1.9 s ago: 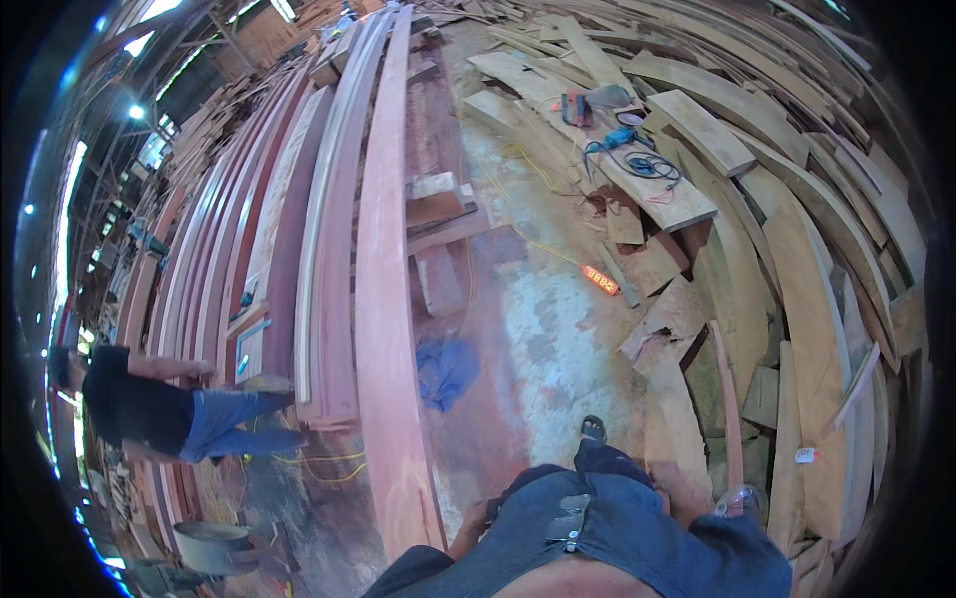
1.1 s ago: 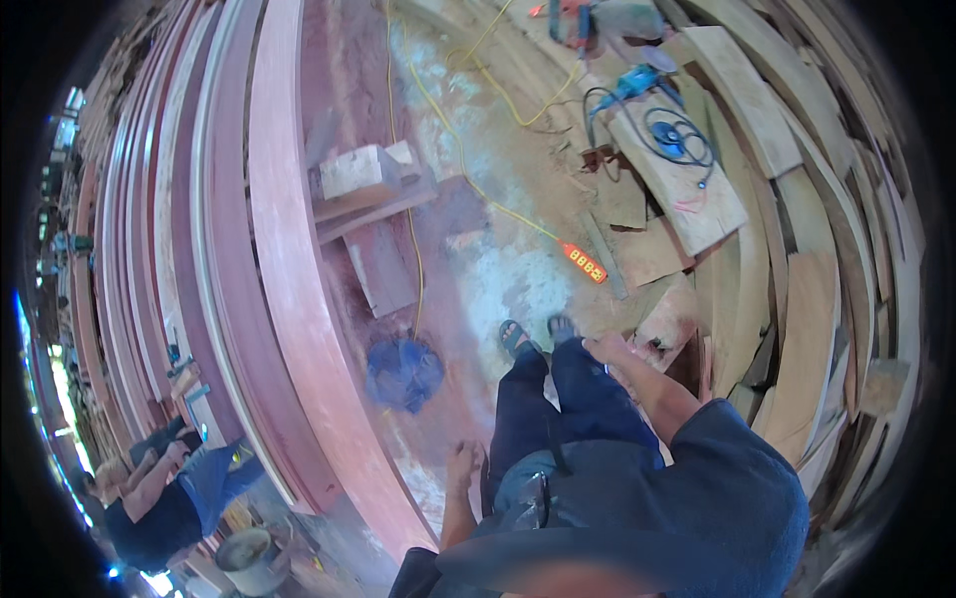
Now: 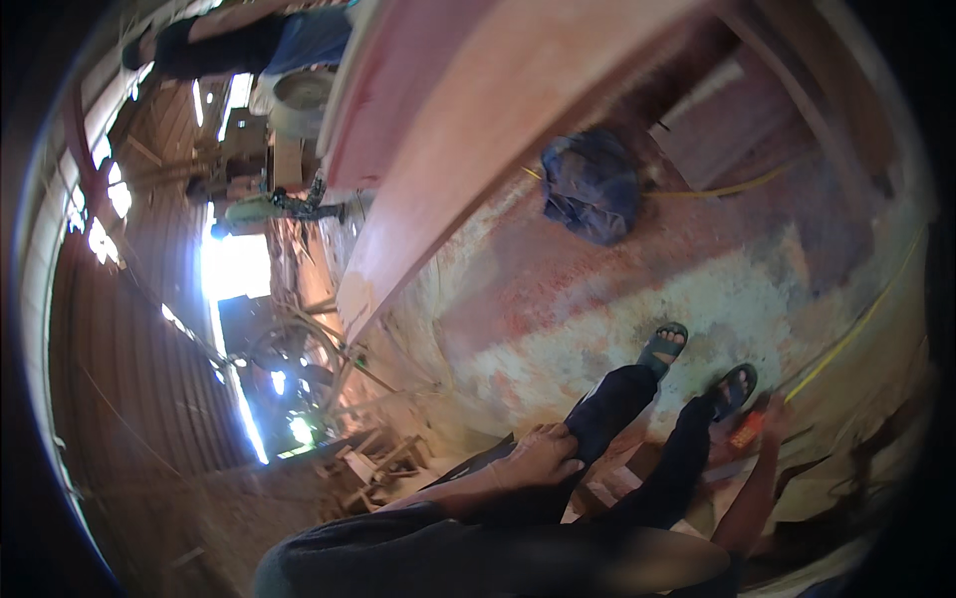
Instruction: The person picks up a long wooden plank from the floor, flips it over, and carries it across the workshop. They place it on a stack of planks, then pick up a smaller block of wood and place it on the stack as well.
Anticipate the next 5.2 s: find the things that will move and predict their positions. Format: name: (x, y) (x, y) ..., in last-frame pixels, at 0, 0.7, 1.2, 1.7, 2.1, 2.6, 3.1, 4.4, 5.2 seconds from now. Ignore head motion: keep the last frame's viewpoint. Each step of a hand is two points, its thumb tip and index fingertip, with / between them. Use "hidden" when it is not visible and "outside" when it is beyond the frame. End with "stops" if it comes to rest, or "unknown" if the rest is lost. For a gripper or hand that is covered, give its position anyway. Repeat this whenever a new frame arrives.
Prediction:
orange power strip with yellow cord: (747, 429) (517, 435) (374, 472) (323, 479) (314, 478) (296, 433) (268, 402) (279, 305) (263, 300)
left hand: (579, 467)/(571, 450) (543, 492)/(546, 465) (362, 463)/(359, 453) (285, 486)/(286, 484) (283, 484)/(284, 484) (292, 444)/(294, 446) (285, 392)/(286, 391) (258, 288)/(263, 290) (255, 278)/(258, 278)
right hand: (781, 390)/(773, 406) (606, 425)/(588, 416) (344, 466)/(364, 459) (370, 429)/(374, 423) (413, 340)/(430, 337) (279, 379)/(284, 389) (246, 382)/(248, 392) (303, 293)/(308, 291) (267, 275)/(272, 279)

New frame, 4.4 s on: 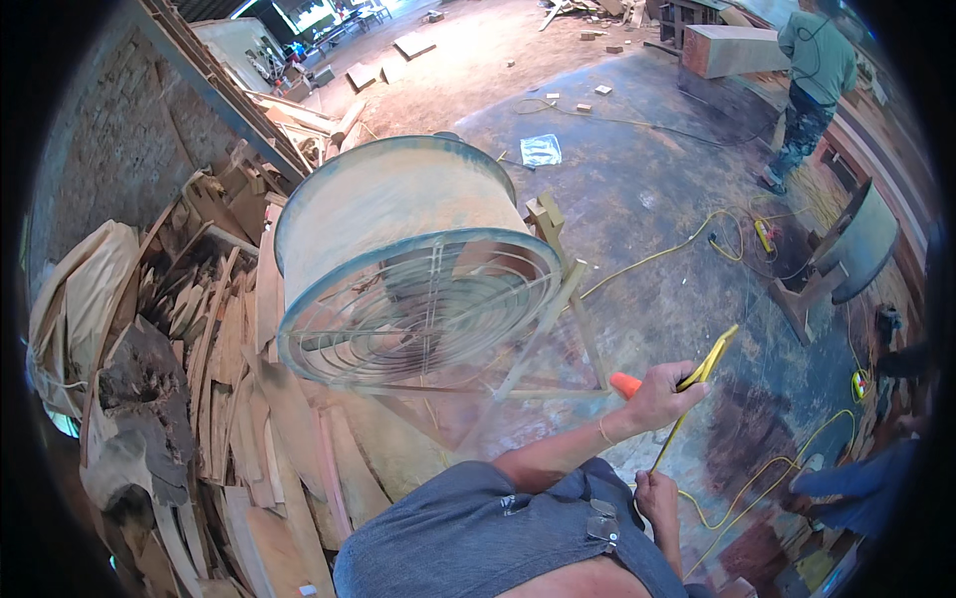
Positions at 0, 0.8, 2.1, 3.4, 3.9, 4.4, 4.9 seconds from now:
orange power strip with yellow cord: (626, 386) (649, 333) (678, 99) (618, 63) (645, 66) (667, 70) (685, 73)
left hand: (704, 384)/(690, 393) (720, 287)/(716, 308) (649, 89)/(655, 94) (625, 29)/(625, 32) (666, 37)/(667, 37) (680, 40)/(682, 41) (632, 43)/(629, 46)
right hand: (642, 473)/(642, 482) (717, 373)/(699, 385) (746, 79)/(740, 89) (704, 151)/(707, 160) (695, 64)/(700, 66) (684, 44)/(685, 48) (694, 75)/(694, 79)

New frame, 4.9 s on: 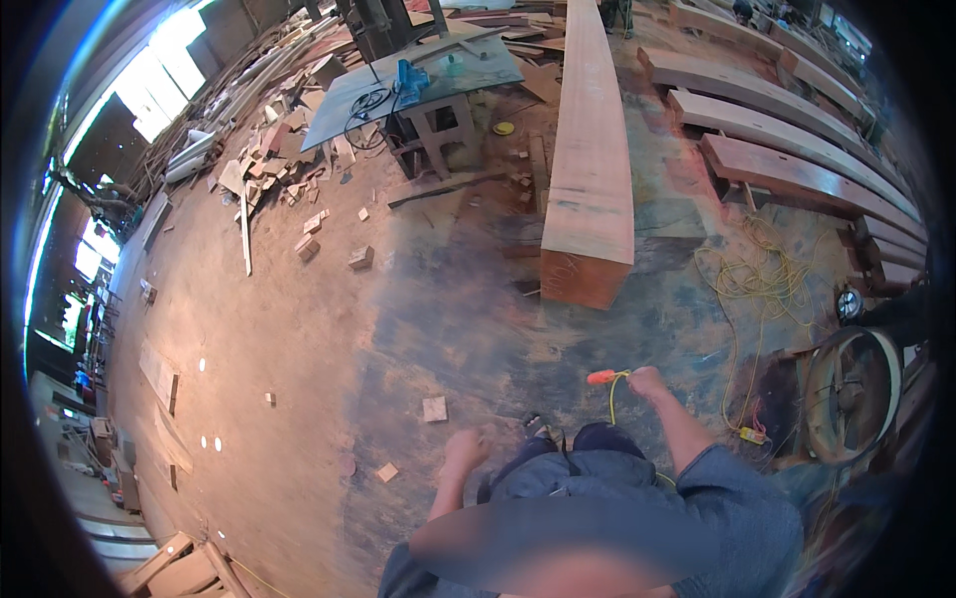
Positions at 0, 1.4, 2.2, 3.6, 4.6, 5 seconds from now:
wooden T-square: (448, 49) hidden hidden (460, 50) (532, 16) (621, 109)
left hand: (493, 438)/(482, 432) (482, 278)/(483, 280) (526, 226)/(522, 213) (486, 55)/(466, 61) (536, 48)/(533, 45) (589, 163)/(586, 144)
right hand: (628, 379)/(629, 384) (627, 410)/(626, 412) (584, 448)/(584, 449) (612, 243)/(635, 233) (608, 230)/(621, 233) (626, 147)/(630, 152)

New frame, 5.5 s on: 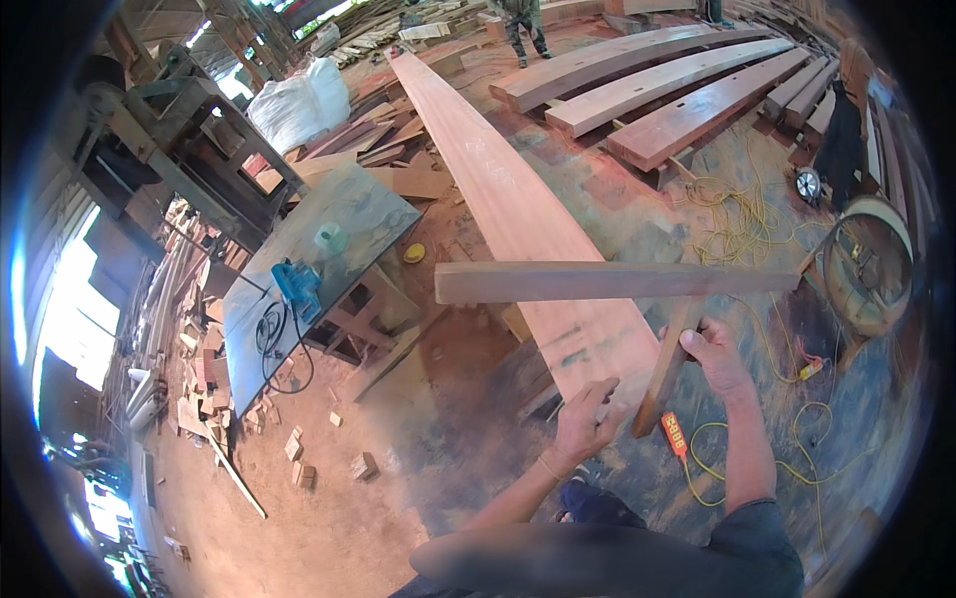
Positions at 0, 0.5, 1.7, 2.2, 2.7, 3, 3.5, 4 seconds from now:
wooden T-square: (684, 286) (662, 402) (687, 338) (646, 320) (629, 293) (629, 282) (606, 283) (622, 288)
left hand: (623, 406)/(615, 379) (613, 473)/(607, 456) (549, 416)/(535, 410) (550, 411)/(540, 400) (561, 409)/(552, 391) (563, 410)/(558, 390) (550, 415)/(537, 393) (543, 419)/(536, 398)
right hand: (683, 337)/(672, 329) (653, 435)/(647, 422) (669, 358)/(659, 345) (652, 340)/(644, 326) (648, 322)/(638, 313) (644, 319)/(635, 303) (634, 324)/(630, 301) (640, 330)/(638, 308)

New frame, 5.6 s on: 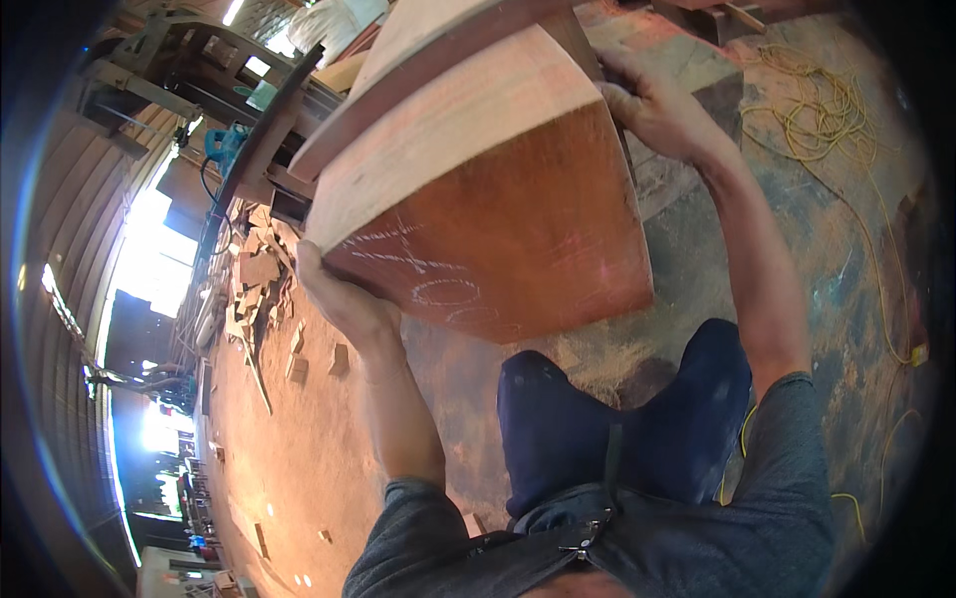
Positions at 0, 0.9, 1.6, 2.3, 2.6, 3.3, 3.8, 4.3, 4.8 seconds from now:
wooden T-square: (500, 25) (517, 31) (544, 22) (504, 21) (508, 20) (529, 15) (542, 14) (549, 14) (561, 6)
left hand: (298, 246)/(323, 211) (365, 178)/(377, 155) (316, 248)/(333, 213) (291, 245)/(320, 215) (290, 245)/(319, 214) (293, 248)/(317, 216) (304, 251)/(330, 219) (314, 246)/(335, 216) (329, 238)/(338, 206)
right hand: (589, 88)/(578, 52) (569, 99)/(563, 61) (594, 97)/(580, 61) (656, 60)/(629, 57) (609, 74)/(573, 83) (579, 70)/(552, 84) (577, 74)/(566, 106) (577, 76)/(567, 105) (616, 74)/(601, 86)

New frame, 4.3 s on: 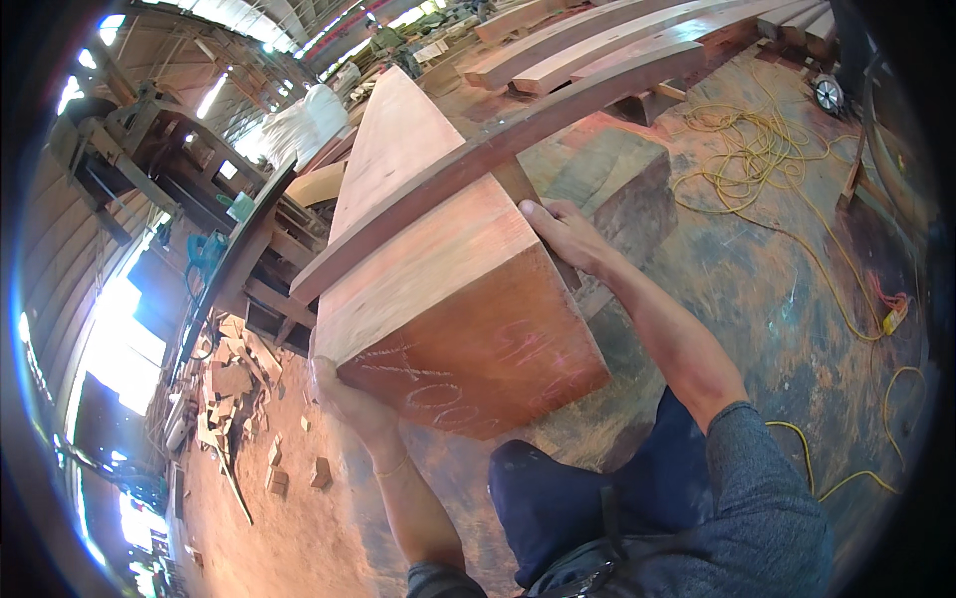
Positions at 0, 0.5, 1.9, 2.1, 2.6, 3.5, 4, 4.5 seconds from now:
wooden T-square: (496, 151) (505, 141) (206, 277) (203, 293) (160, 277) (143, 371) (173, 339) (180, 331)
left hand: (314, 360)/(328, 334) (330, 353)/(332, 325) (379, 376)/(326, 344) (376, 356)/(323, 327) (265, 357)/(255, 347) (165, 397)/(168, 403) (195, 353)/(197, 360) (198, 349)/(202, 363)
right hand: (522, 202)/(516, 225) (553, 192)/(542, 203) (241, 298)/(286, 309) (246, 306)/(285, 330) (383, 365)/(374, 309) (502, 342)/(574, 286) (478, 354)/(566, 309) (510, 367)/(557, 366)

